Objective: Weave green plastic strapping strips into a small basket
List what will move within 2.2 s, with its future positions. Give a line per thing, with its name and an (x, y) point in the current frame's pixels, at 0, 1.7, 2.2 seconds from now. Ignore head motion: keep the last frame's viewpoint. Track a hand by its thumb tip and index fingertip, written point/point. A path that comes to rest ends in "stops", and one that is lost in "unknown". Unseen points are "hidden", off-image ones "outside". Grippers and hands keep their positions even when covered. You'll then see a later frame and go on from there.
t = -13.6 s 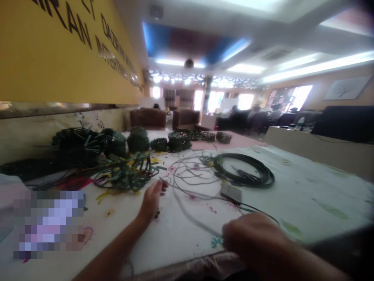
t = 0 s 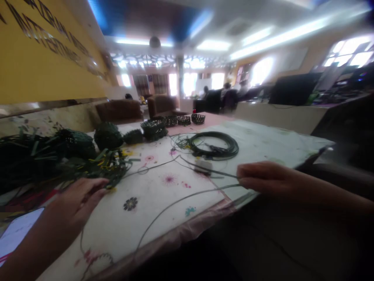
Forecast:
long thin green strapping strip: (175, 202) (189, 188) (182, 175)
left hand: (109, 189)/(113, 180) (202, 194)/(200, 150) (159, 181)/(153, 194)
right hand: (237, 182)/(253, 192) (200, 181)/(218, 188) (210, 174)/(223, 180)

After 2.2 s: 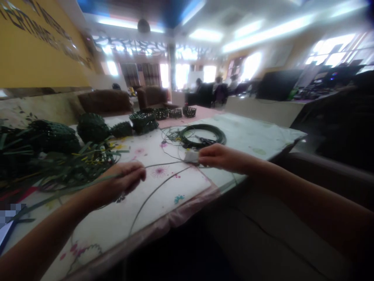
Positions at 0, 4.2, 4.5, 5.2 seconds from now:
long thin green strapping strip: (169, 164) (171, 183) (164, 191) (131, 181)
left hand: (146, 170)/(140, 184) (137, 186)/(132, 186) (144, 189)/(143, 190) (130, 182)/(128, 185)

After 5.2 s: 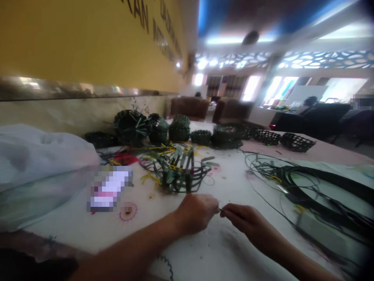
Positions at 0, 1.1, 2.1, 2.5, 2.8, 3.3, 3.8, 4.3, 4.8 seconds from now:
long thin green strapping strip: (220, 210) (202, 195) (201, 198) (200, 199) (200, 199) (199, 199) (207, 198) hidden hidden
partly woven green basket with loose ends: (180, 173) (181, 170) (179, 170) (178, 171) (179, 170) (179, 170) (180, 173) (196, 194) (197, 194)
left hand: (218, 210)/(213, 212) (183, 197)/(184, 195) (174, 195)/(166, 181) (175, 194)/(167, 186) (174, 195)/(168, 187) (174, 195)/(168, 190) (173, 195)/(165, 193) (180, 211)/(168, 209) (178, 213)/(174, 207)
right hand: (224, 211)/(227, 225) (213, 203)/(210, 210) (213, 204)/(212, 213) (211, 205)/(212, 215) (211, 205)/(209, 214) (210, 205)/(209, 215) (214, 202)/(218, 209) (222, 183)/(220, 187) unknown

